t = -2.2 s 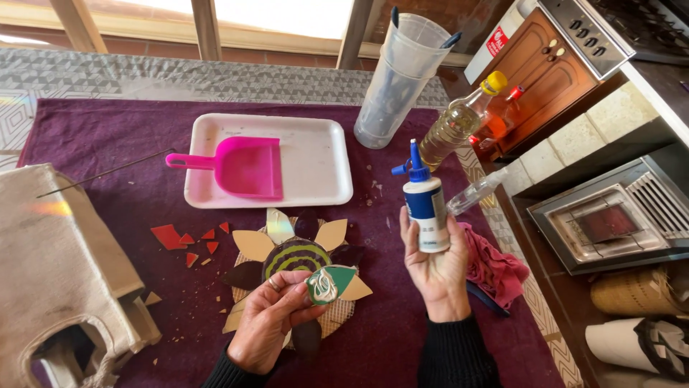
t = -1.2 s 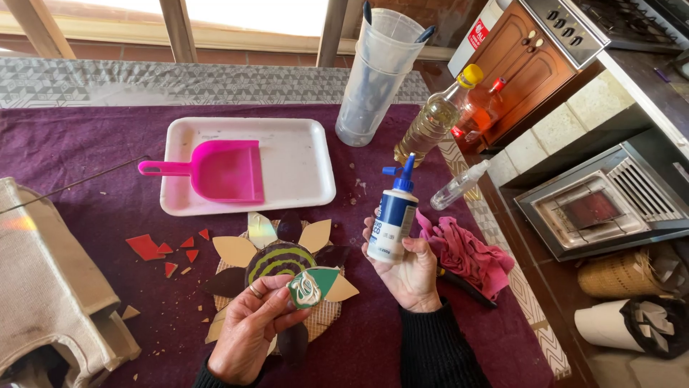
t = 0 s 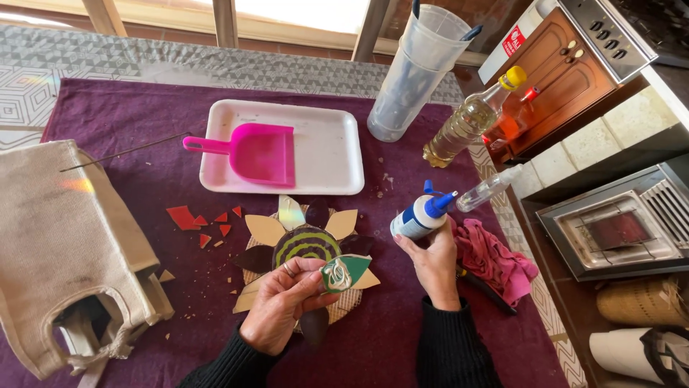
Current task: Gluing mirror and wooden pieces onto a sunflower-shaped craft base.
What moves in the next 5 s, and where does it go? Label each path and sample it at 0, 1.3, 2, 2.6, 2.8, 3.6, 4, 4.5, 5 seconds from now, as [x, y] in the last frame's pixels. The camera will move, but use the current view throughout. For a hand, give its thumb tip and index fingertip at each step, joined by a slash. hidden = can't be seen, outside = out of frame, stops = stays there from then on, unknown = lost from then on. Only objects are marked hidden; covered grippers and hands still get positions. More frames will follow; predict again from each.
mirror petal with green backing: [343, 273] [360, 293] [346, 305] stops
left hand: [315, 273]/[323, 267] [331, 292]/[341, 287] [312, 282]/[314, 272] [336, 306]/[327, 293] [337, 309]/[328, 292] [331, 297]/[324, 295] [335, 302]/[323, 300] [331, 298]/[323, 299] [324, 300]/[320, 294]
right hand: [397, 234]/[420, 211] [384, 298]/[381, 289] [373, 332]/[365, 322] [367, 326]/[360, 321] [369, 329]/[361, 321] [373, 335]/[363, 317] [373, 333]/[363, 316] stops

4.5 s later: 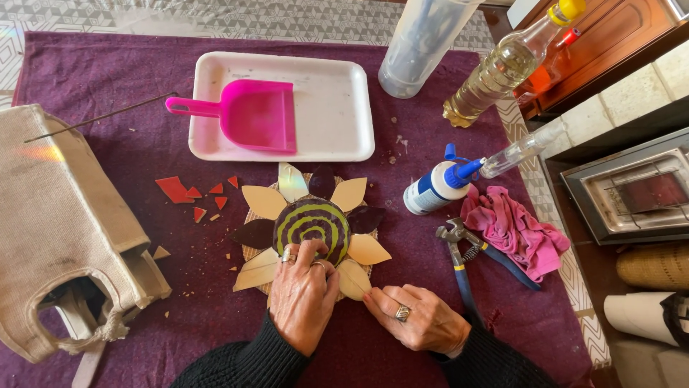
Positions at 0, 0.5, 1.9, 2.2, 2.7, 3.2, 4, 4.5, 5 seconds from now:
left hand: [336, 275]/[328, 276] [329, 277]/[325, 272] [323, 277]/[315, 273] [338, 284]/[326, 276] [340, 280]/[329, 276] [337, 277]/[330, 277] [350, 292]/[334, 265] [336, 289]/[329, 277] [345, 287]/[330, 281]

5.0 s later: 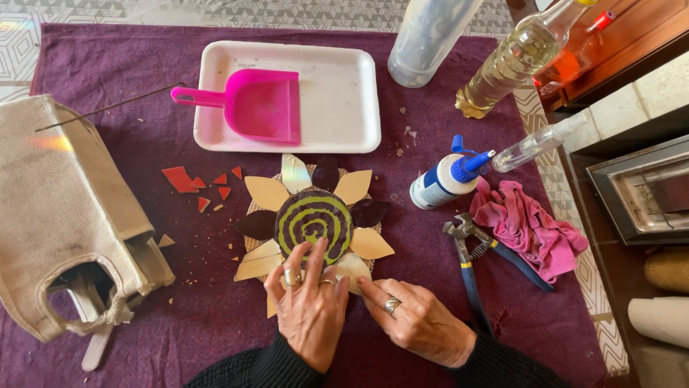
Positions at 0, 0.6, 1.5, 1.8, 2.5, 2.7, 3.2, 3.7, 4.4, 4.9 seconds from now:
left hand: [345, 281]/[330, 274] [337, 270]/[330, 274] [336, 280]/[326, 276] [339, 277]/[325, 264] [341, 270]/[338, 266] [332, 276]/[331, 275] [334, 270]/[330, 258] [327, 259]/[325, 255] [334, 279]/[327, 271] [341, 272]/[332, 272]

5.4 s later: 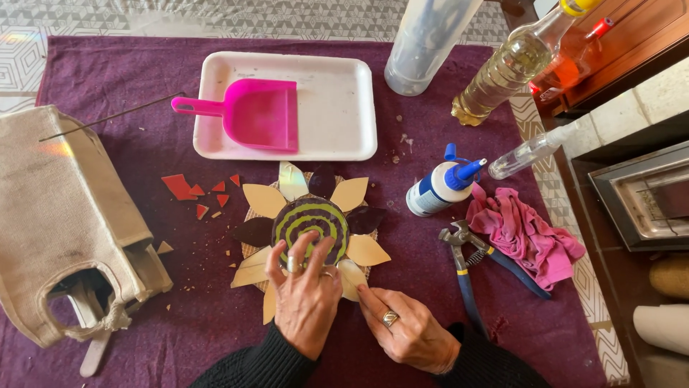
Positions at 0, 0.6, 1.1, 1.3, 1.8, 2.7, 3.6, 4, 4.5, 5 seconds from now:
left hand: [335, 279]/[330, 284] [337, 275]/[334, 276] [337, 275]/[335, 273] [336, 276]/[335, 271] [336, 276]/[334, 271] [335, 277]/[334, 276] [340, 274]/[335, 277] [331, 283]/[342, 265] [346, 320]/[342, 291] [364, 326]/[350, 300]
right hand: [374, 314]/[366, 296] [371, 313]/[366, 294] [371, 312]/[365, 291] [371, 312]/[364, 291] [372, 314]/[364, 293] [361, 314]/[362, 296] [363, 315]/[350, 287] [364, 315]/[350, 285] [362, 318]/[347, 286] [360, 318]/[357, 280]

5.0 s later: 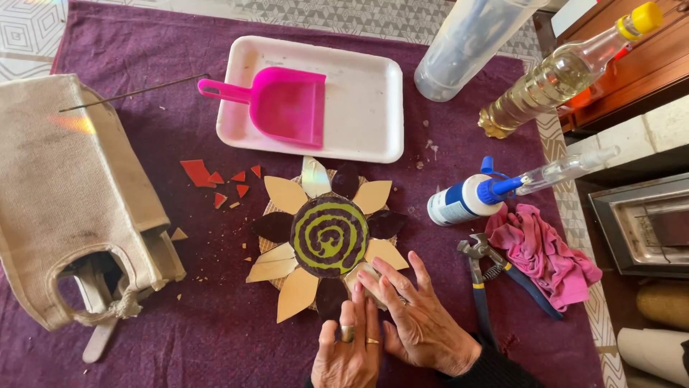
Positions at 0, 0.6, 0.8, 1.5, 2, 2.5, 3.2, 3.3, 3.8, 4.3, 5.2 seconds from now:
mirror petal with green backing: [358, 280] [363, 284] [366, 279] [363, 283] [361, 279] [358, 280] [358, 280] [356, 279] [357, 277] [361, 271] [369, 296]
left hand: [376, 328]/[363, 300] [369, 320]/[366, 310] [356, 315]/[357, 291] [370, 321]/[365, 310] [377, 321]/[368, 319] [379, 318]/[369, 327] [379, 322]/[370, 324] [379, 321]/[369, 323] [361, 328]/[361, 311] [352, 315]/[353, 275] [334, 330]/[324, 301]
right hand: [376, 320]/[386, 283] [380, 307]/[382, 261] [407, 299]/[411, 257] [383, 302]/[375, 262] [374, 303]/[379, 261] [376, 309]/[382, 270] [376, 311]/[378, 267] [376, 311]/[380, 271] [383, 307]/[370, 285] [373, 321]/[360, 291] [411, 285]/[421, 264]

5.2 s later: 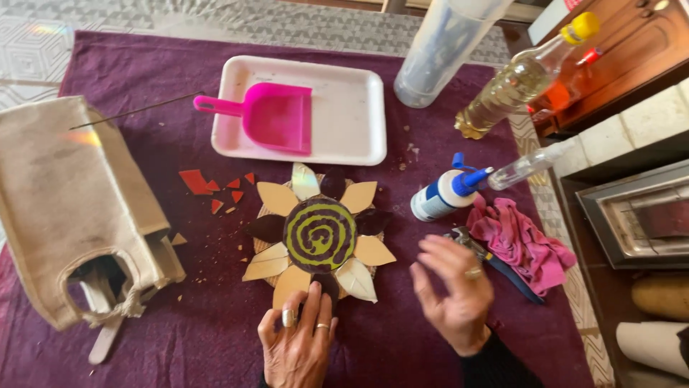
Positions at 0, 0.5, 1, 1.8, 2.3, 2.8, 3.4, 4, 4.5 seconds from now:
white glue bottle with blue nozzle: [445, 195] [457, 195] [462, 205] [521, 177] [408, 218] [397, 224] [391, 227] [386, 230] [385, 236]
dark petal with brown backing: [325, 288] [333, 287] [350, 266] [347, 259] [348, 265] stops
left hand: [332, 322]/[322, 295] [326, 316]/[327, 301] [326, 272]/[337, 268] [328, 255]/[336, 246] [331, 262]/[338, 254] stops
right hand: [402, 274]/[410, 254] [429, 211]/[456, 189] [445, 232]/[472, 187] [553, 173]/[548, 136] [383, 227]/[400, 182] [397, 251]/[397, 198] [402, 264]/[393, 207] [396, 267]/[387, 209] [415, 286]/[385, 216]

